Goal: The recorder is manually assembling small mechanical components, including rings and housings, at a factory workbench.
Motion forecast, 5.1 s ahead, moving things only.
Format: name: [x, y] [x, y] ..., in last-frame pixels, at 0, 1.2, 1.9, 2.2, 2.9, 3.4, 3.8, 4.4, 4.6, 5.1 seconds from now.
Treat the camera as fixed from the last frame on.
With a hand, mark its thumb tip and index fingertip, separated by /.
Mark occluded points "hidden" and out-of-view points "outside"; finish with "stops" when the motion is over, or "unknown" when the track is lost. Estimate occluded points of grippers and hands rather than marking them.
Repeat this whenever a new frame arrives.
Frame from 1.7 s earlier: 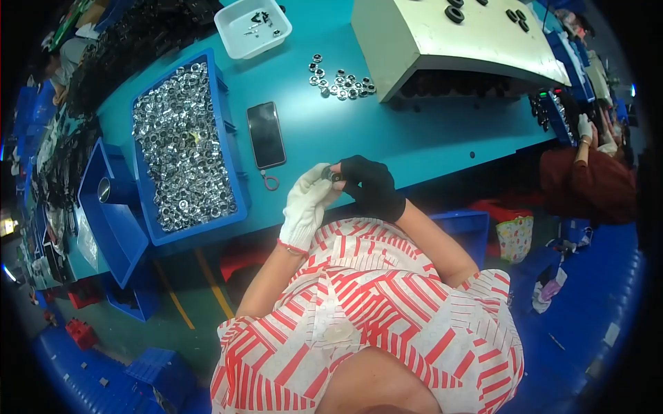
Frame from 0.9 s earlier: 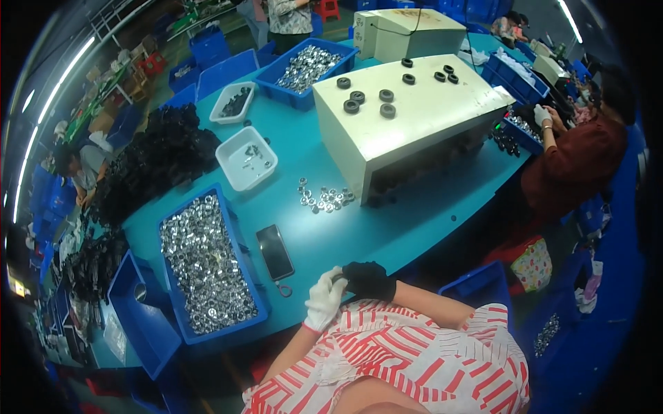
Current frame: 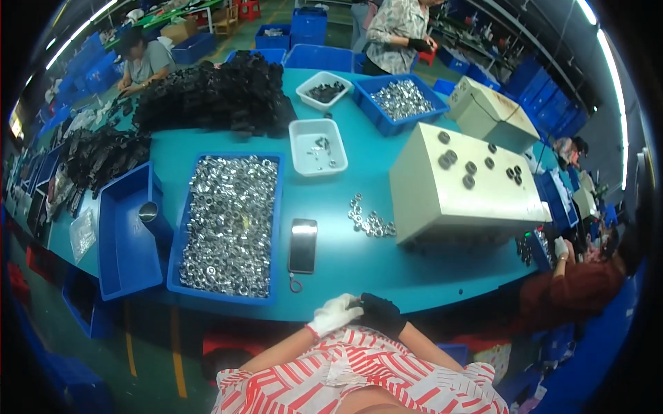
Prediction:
black rubber wheel with chrome hub: [356, 303] [339, 270] [338, 266] [332, 268] [332, 271] [330, 270] [331, 274] [330, 269] [331, 269] [336, 274]
left hand: [363, 309]/[357, 300] [345, 273]/[344, 267] [342, 271]/[345, 265] [340, 273]/[344, 267] [339, 275]/[343, 274] [339, 274]/[343, 273] [339, 276]/[342, 271] [336, 270]/[340, 265] [337, 271]/[341, 266] [340, 274]/[345, 274]
right hand: [356, 318]/[359, 299] [342, 284]/[342, 265] [339, 276]/[342, 260] [337, 277]/[337, 263] [335, 283]/[337, 272] [332, 279]/[334, 270] [334, 282]/[335, 272] [333, 278]/[337, 266] [335, 279]/[335, 266] [339, 288]/[345, 271]

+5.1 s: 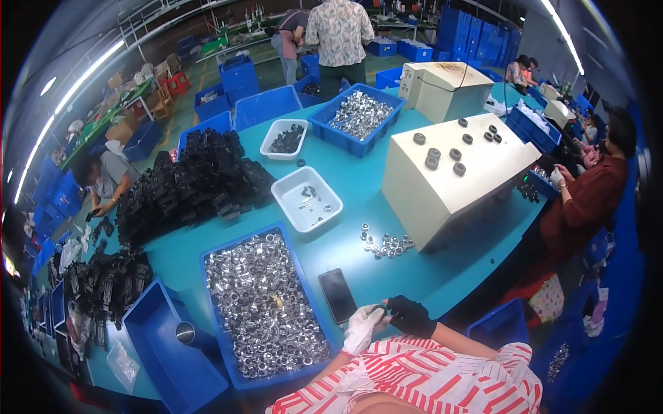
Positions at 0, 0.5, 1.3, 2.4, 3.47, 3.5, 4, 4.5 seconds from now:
black rubber wheel with chrome hub: [379, 309] [389, 324] [401, 322] [351, 318] [352, 312] [352, 311] [378, 308] [397, 323]
left hand: [383, 309]/[388, 305] [396, 322]/[399, 320] [409, 323]/[407, 317] [359, 322]/[351, 311] [359, 318]/[353, 306] [359, 317]/[353, 307] [375, 306]/[377, 301] [389, 322]/[395, 319]
right hand: [388, 320]/[386, 303] [395, 336]/[392, 319] [410, 334]/[404, 318] [390, 302]/[393, 284] [392, 301]/[394, 283] [391, 300]/[394, 282] [397, 300]/[396, 283] [403, 331]/[396, 313]

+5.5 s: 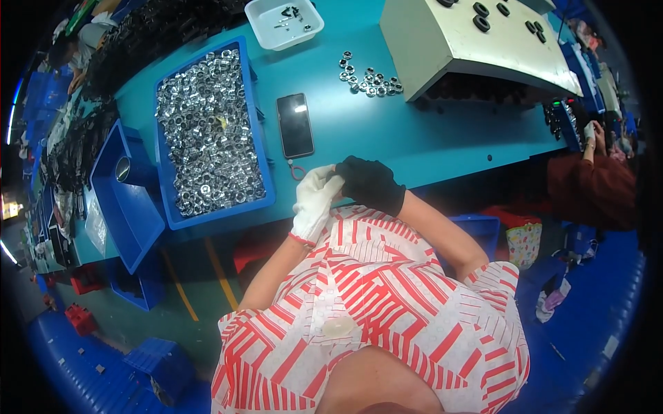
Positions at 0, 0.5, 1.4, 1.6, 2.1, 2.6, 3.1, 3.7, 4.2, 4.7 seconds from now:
black rubber wheel with chrome hub: [338, 173] [336, 169] [338, 167] [338, 167] [335, 170] [338, 172] [389, 206] hidden hidden hidden
chrome hub ring: [381, 91] [381, 91] [381, 91] [381, 91] [381, 91] [381, 91] [381, 91] [381, 91] [380, 96] [381, 124]
left hand: [343, 176]/[343, 165] [337, 172]/[341, 160] [330, 167]/[339, 162] [329, 167]/[337, 159] [338, 180]/[331, 159] [332, 171]/[338, 160] [333, 177]/[333, 173] [351, 184]/[349, 182] [329, 182]/[330, 177] [340, 173]/[341, 169]
right hand: [343, 189]/[338, 173] [348, 182]/[337, 157] [345, 181]/[341, 161] [345, 180]/[340, 159] [342, 169]/[338, 171] [344, 185]/[338, 161] [384, 215]/[388, 201] [405, 189]/[408, 180] [379, 102]/[378, 96] [383, 132]/[386, 123]

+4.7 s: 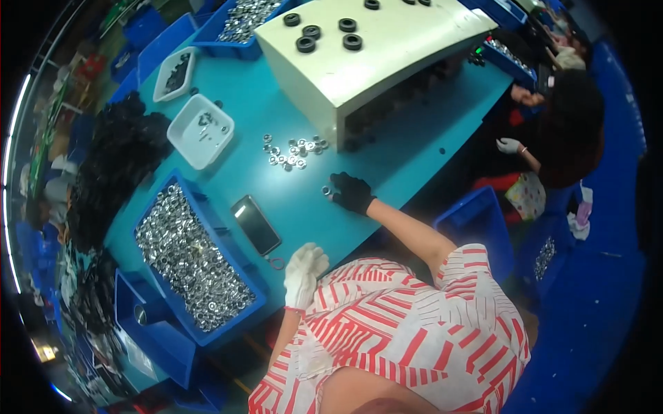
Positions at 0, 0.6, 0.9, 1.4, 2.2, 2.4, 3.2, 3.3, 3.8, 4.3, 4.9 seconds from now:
chrome hub ring: [326, 190] [329, 193] [329, 193] [329, 193] [329, 193] [329, 193] [308, 179] [300, 174] [399, 260] [397, 282] [379, 274]
black rubber tire ring: hidden hidden [332, 211] [316, 246] [314, 250] [317, 265] [318, 263] [312, 253] [361, 291] [379, 294] [358, 276]
left hand: [311, 252]/[313, 245] [311, 260]/[313, 253] [308, 254]/[307, 246] [301, 255]/[299, 247] [302, 257]/[303, 246] [320, 266]/[312, 251] [314, 260]/[313, 250] [309, 256]/[307, 244] [358, 286]/[355, 277] [378, 291]/[377, 285] [357, 278]/[353, 263]
right hand: [336, 191]/[335, 181] [354, 152]/[354, 143] [341, 203]/[332, 207] [324, 250]/[314, 240] [325, 260]/[311, 239] [323, 264]/[318, 255] [312, 182]/[315, 183] [303, 178]/[306, 180] [394, 258]/[392, 251] [390, 282]/[389, 276] [377, 278]/[372, 257]

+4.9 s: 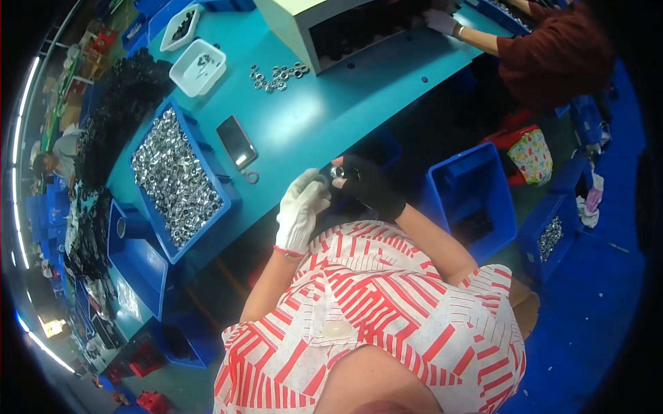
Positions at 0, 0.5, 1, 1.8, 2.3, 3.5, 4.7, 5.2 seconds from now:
chrome hub ring: [337, 172] [286, 165] [266, 158] hidden hidden [258, 152] hidden hidden
black rubber tire ring: [322, 183] [290, 176] [284, 168] [286, 168] [281, 170] [277, 153] [270, 155] [282, 161]
left hand: [318, 182]/[319, 171] [285, 178]/[292, 166] [279, 170]/[284, 159] [288, 172]/[285, 163] [290, 170]/[281, 161] [278, 153]/[281, 151] [271, 155]/[275, 146] [284, 163]/[281, 155]
right hand: [339, 183]/[335, 161] [304, 177]/[300, 160] [293, 160]/[291, 154] [297, 178]/[286, 158] [292, 174]/[285, 164] [287, 164]/[278, 145] [282, 158]/[269, 142] [290, 173]/[280, 158]

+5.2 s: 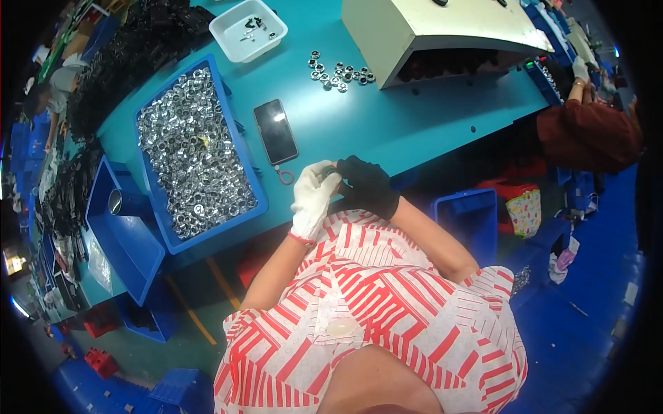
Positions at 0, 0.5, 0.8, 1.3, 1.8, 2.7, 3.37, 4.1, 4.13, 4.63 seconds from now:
chrome hub ring: hidden [338, 182] hidden hidden hidden [367, 177] hidden hidden hidden hidden
black rubber tire ring: [336, 172] [338, 182] [337, 179] [331, 180] [335, 181] [367, 178] hidden hidden hidden hidden
left hand: [339, 175]/[333, 164] [336, 182]/[333, 167] [343, 184]/[342, 170] [340, 188]/[333, 165] [343, 184]/[331, 163] [332, 175]/[337, 172] [325, 187]/[328, 184] [311, 199]/[311, 195] [310, 199]/[311, 196] [333, 190]/[332, 188]
right hand: [340, 187]/[337, 169] [347, 193]/[345, 171] [344, 190]/[343, 168] [344, 195]/[340, 174] [342, 195]/[342, 178] [381, 162]/[360, 179] [377, 201]/[386, 190] [342, 100]/[347, 92] [343, 102]/[348, 94] [403, 77]/[415, 64]

